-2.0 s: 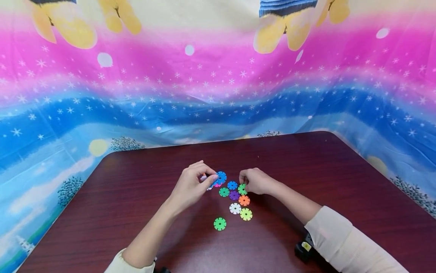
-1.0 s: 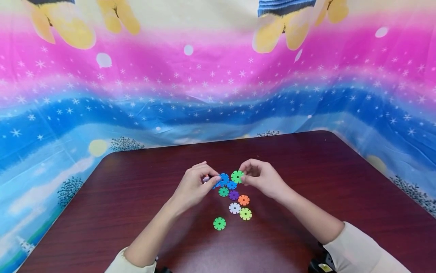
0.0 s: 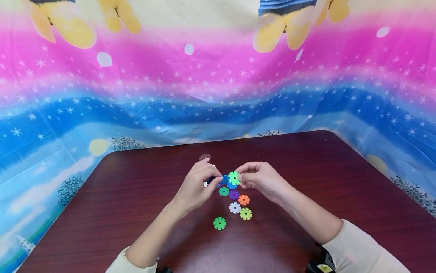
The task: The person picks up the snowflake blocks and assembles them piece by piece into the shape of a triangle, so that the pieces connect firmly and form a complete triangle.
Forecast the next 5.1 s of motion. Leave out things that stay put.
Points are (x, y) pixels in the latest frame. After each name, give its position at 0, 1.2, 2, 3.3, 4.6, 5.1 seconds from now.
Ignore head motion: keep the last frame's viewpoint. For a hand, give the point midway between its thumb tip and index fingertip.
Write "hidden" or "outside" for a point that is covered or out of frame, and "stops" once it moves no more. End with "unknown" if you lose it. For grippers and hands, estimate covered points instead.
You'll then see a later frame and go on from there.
light green snowflake block: (234, 178) (233, 181) (228, 175) (225, 174) (227, 178) (228, 179)
orange snowflake block: (244, 199) (244, 199) (244, 199) (244, 199) (240, 175) (239, 177)
right hand: (238, 176) (237, 178) (246, 190) (248, 200) (248, 175) (245, 177)

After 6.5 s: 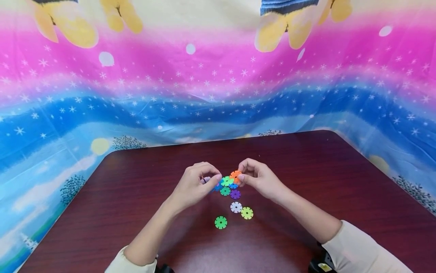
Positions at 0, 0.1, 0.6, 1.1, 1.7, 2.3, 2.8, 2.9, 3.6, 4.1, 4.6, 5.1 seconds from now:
multicolored snowflake block assembly: (218, 187) (216, 189) (212, 182) (207, 182) (205, 183) (206, 183) (206, 183) (205, 183) (207, 183) (208, 182) stops
light green snowflake block: (227, 181) (226, 184) (224, 186) (218, 183) (217, 184) (218, 183) (217, 184) (217, 184) (218, 184) stops
orange snowflake block: (236, 177) (234, 179) (231, 181) (223, 177) stops
blue snowflake block: (233, 186) (233, 186) (233, 186) (233, 186) (233, 186) (233, 183) (232, 174) stops
right hand: (240, 176) (238, 178) (235, 179) (234, 167) (235, 183) (238, 183) (237, 174) stops

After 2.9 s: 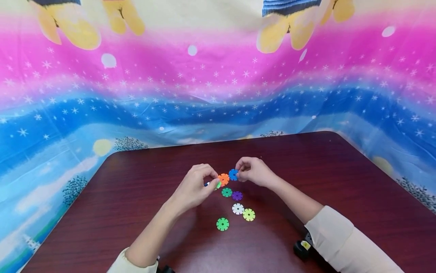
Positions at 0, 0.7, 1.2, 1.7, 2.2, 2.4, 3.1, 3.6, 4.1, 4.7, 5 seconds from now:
yellow snowflake block: (249, 215) (249, 215) (249, 215) (249, 215) (249, 215) (249, 215) (249, 215) (249, 215) (249, 214) (248, 214) (246, 197)
right hand: (239, 174) (241, 173) (240, 174) (240, 173) (239, 174) (239, 175) (250, 202) (252, 214) (254, 216) (253, 211) (250, 196)

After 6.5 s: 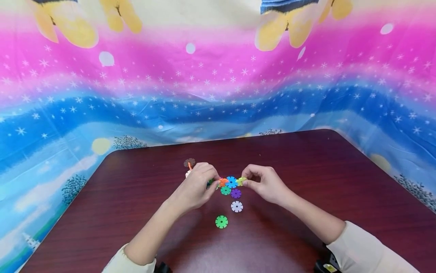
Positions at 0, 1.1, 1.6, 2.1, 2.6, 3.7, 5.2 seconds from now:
multicolored snowflake block assembly: (210, 183) (209, 186) (205, 183) (207, 186) (197, 172) (193, 155) (205, 167)
light green snowflake block: hidden (219, 182) (224, 180) (226, 182) (212, 164) (203, 142) (219, 162)
orange snowflake block: (223, 182) (229, 179) (233, 177) (235, 178) (219, 160) (207, 137) (225, 158)
blue snowflake block: (232, 182) (237, 177) (242, 174) (242, 173) (224, 155) (210, 130) (231, 153)
yellow snowflake block: (241, 181) (247, 175) (252, 172) (251, 170) (230, 152) (215, 126) (236, 150)
purple snowflake block: (236, 193) (236, 193) (236, 193) (236, 193) (236, 193) (236, 193) (236, 169)
left hand: (222, 183) (217, 172) (194, 155) (195, 156) (184, 149) (179, 144) (204, 155)
right hand: (244, 182) (250, 177) (255, 174) (255, 172) (247, 171) (239, 194) (241, 168)

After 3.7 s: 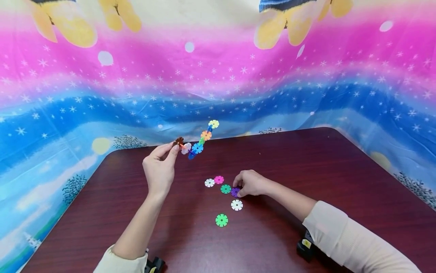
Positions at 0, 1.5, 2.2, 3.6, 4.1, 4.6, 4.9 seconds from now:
multicolored snowflake block assembly: (192, 154) (205, 166) (218, 171) (221, 174) (217, 174) (208, 169) (206, 168)
light green snowflake block: (202, 141) (218, 160) hidden hidden (223, 171) (215, 165) (213, 165)
orange snowflake block: (206, 136) (224, 156) hidden hidden (230, 168) (221, 162) (218, 161)
blue snowflake block: (210, 129) (230, 152) hidden hidden hidden (225, 158) (224, 157)
yellow snowflake block: (214, 124) (235, 149) (248, 161) hidden hidden (230, 155) (228, 154)
purple snowflake block: (236, 192) (235, 167) (232, 160) (230, 165) (224, 162) (214, 154) (212, 153)
left hand: (179, 143) (203, 154) (219, 166) (223, 171) (217, 168) (208, 161) (206, 160)
right hand: (239, 193) (241, 166) (238, 160) (235, 165) (236, 167) (236, 180) (236, 190)

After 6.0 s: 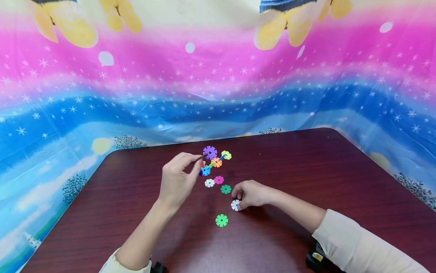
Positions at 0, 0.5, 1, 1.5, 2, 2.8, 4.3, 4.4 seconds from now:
multicolored snowflake block assembly: (204, 168) (205, 169) (205, 169) (205, 171) (208, 172) (210, 184) (211, 188) (212, 188)
light green snowflake block: (211, 165) (212, 166) (212, 167) (212, 168) (215, 170) (224, 185) (227, 189) (227, 189)
orange snowflake block: (217, 162) (217, 163) (218, 164) (218, 165) (221, 167) (231, 183) (235, 188) (235, 188)
blue snowflake block: (222, 159) (223, 159) (223, 159) (224, 161) (226, 163) (237, 182) (242, 186) (242, 186)
yellow snowflake block: (226, 155) (227, 156) (227, 157) (228, 158) (231, 160) (244, 181) (248, 186) (248, 186)
purple snowflake block: (210, 152) (211, 153) (211, 154) (212, 155) (215, 156) (224, 167) (225, 171) (225, 170)
white snowflake block: (236, 205) (237, 205) (238, 204) (239, 195) (238, 177) (239, 166) (235, 169) (235, 168)
left hand: (204, 159) (205, 160) (206, 160) (206, 161) (209, 163) (216, 170) (217, 174) (217, 174)
right hand: (238, 204) (241, 207) (241, 205) (242, 195) (243, 177) (243, 168) (239, 171) (239, 171)

